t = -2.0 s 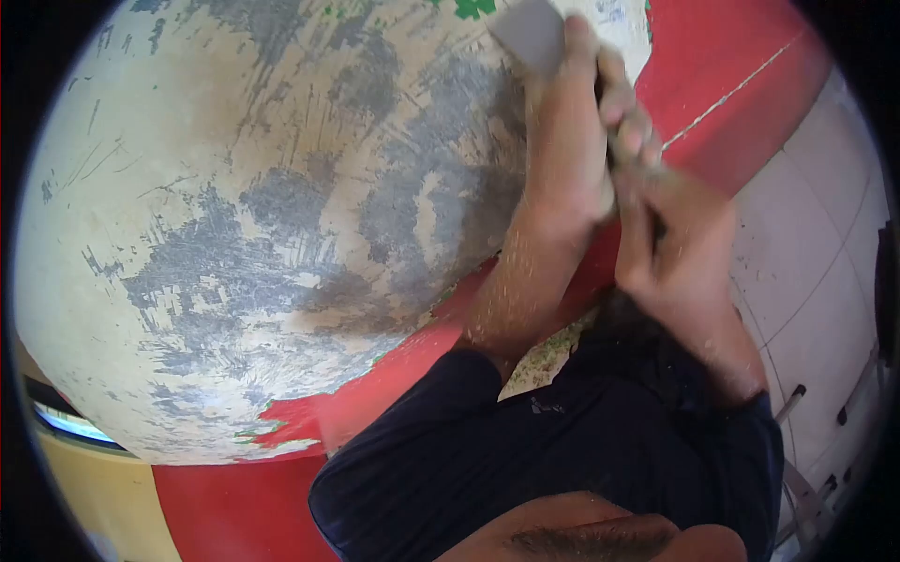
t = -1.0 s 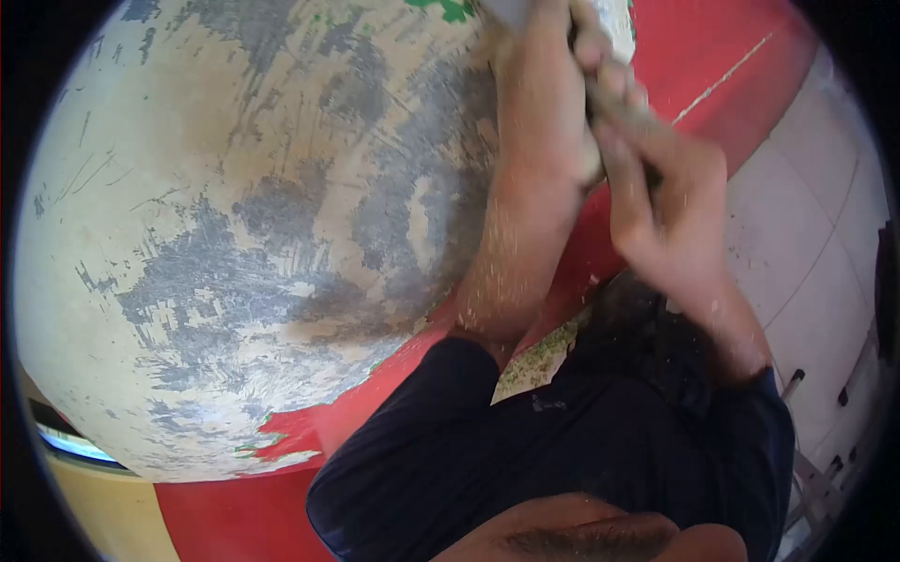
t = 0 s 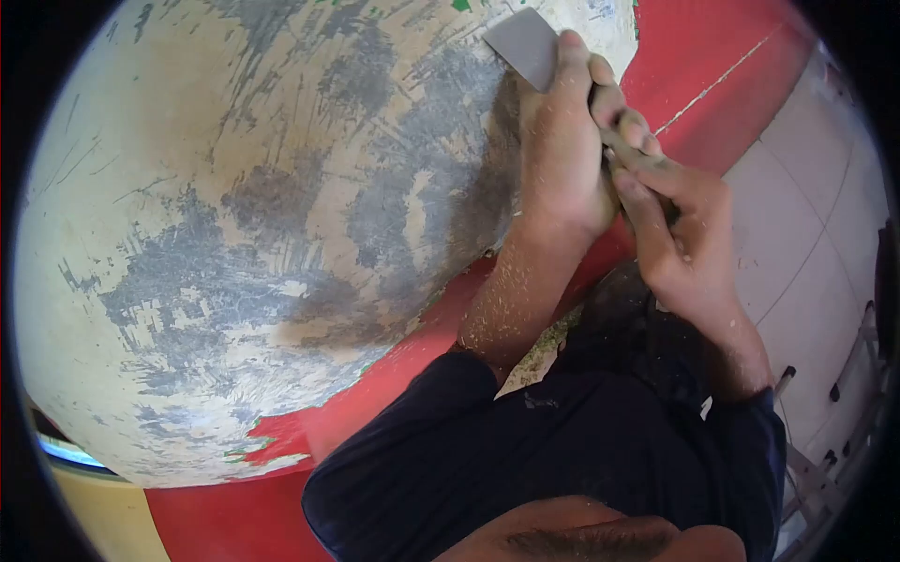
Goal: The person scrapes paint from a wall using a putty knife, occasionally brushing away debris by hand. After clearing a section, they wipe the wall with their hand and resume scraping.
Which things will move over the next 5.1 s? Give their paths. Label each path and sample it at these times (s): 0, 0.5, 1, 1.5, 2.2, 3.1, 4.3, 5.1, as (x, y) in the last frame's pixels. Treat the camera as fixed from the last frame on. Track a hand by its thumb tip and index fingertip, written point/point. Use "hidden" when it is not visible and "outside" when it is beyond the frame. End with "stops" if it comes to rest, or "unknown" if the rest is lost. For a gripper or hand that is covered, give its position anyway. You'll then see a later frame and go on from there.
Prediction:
putty knife with metal blade and yellowish handle: (589, 107) (580, 94) (564, 81) (554, 80) (775, 178) (735, 189) (787, 159) (617, 157)
left hand: (566, 41)/(594, 85) (544, 30)/(581, 61) (537, 10)/(577, 58) (498, 5)/(557, 40) (557, 218)/(573, 172) (339, 257)/(255, 243) unknown
right hand: (627, 158)/(616, 159) (624, 177)/(613, 183) (617, 169)/(599, 170) (605, 168)/(590, 166) (782, 206)/(772, 155) (737, 206)/(732, 167) (792, 189)/(785, 155) (646, 233)/(638, 161)

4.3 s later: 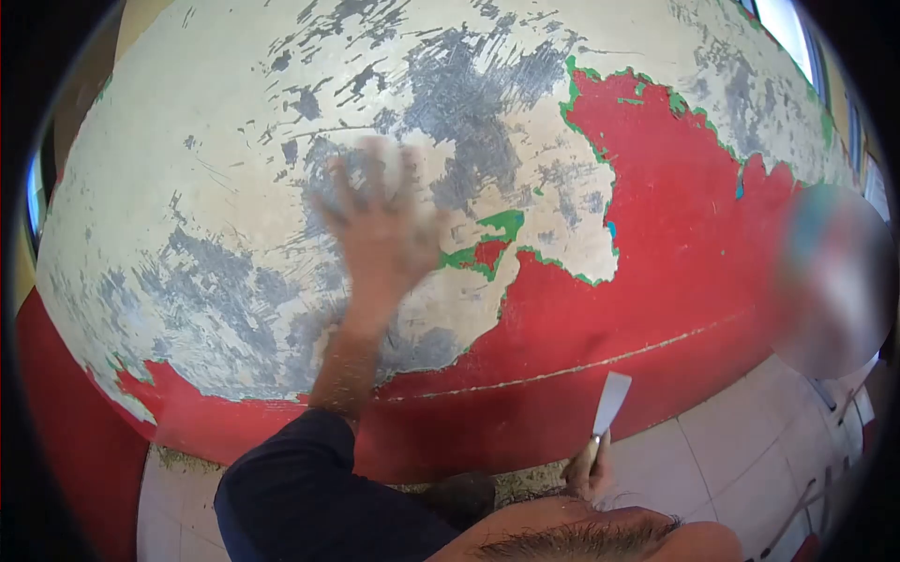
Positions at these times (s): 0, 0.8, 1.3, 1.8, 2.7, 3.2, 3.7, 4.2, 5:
putty knife with metal blade and yellowish handle: (600, 429) (408, 370) (408, 316) (411, 315) (414, 303) (413, 316) (405, 344) (387, 331) (389, 296)
left hand: (435, 205)/(411, 151) (400, 319)/(435, 332) (399, 272)/(433, 292) (402, 275)/(429, 305) (402, 262)/(425, 293) (408, 275)/(423, 297) (393, 305)/(421, 329) (389, 286)/(403, 312) (391, 272)/(401, 303)
right hand: (588, 450)/(604, 426) (409, 413)/(425, 379) (408, 366)/(415, 337) (410, 366)/(408, 349) (412, 354)/(412, 341) (416, 358)/(414, 356) (407, 370)/(404, 353) (389, 366)/(384, 363) (387, 336)/(380, 342)

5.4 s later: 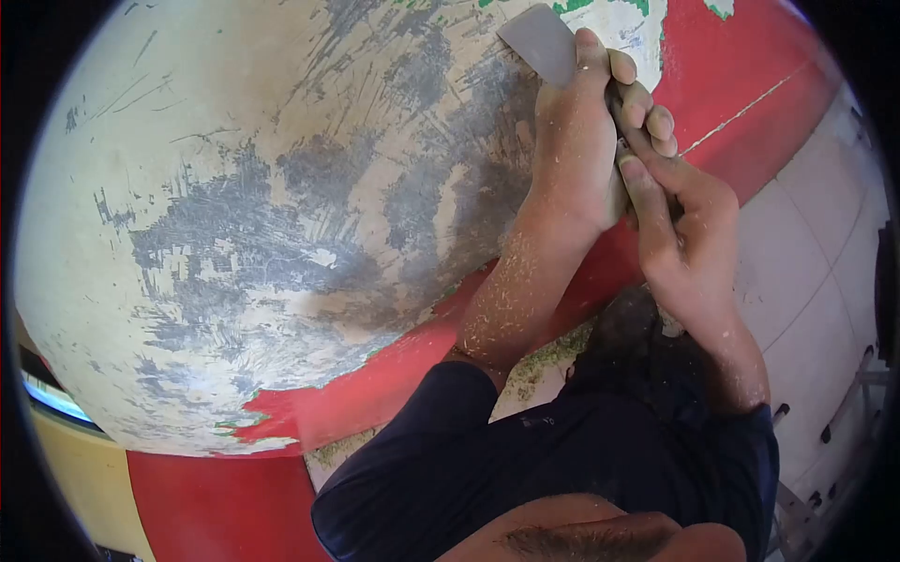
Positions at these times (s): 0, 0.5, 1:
putty knife with metal blade and yellowish handle: (607, 104) (609, 28) (639, 68)
left hand: (579, 33)/(624, 71) outside/(633, 34) outside/(644, 47)
right hand: (632, 160)/(621, 148) (634, 119)/(619, 77) (649, 132)/(639, 94)

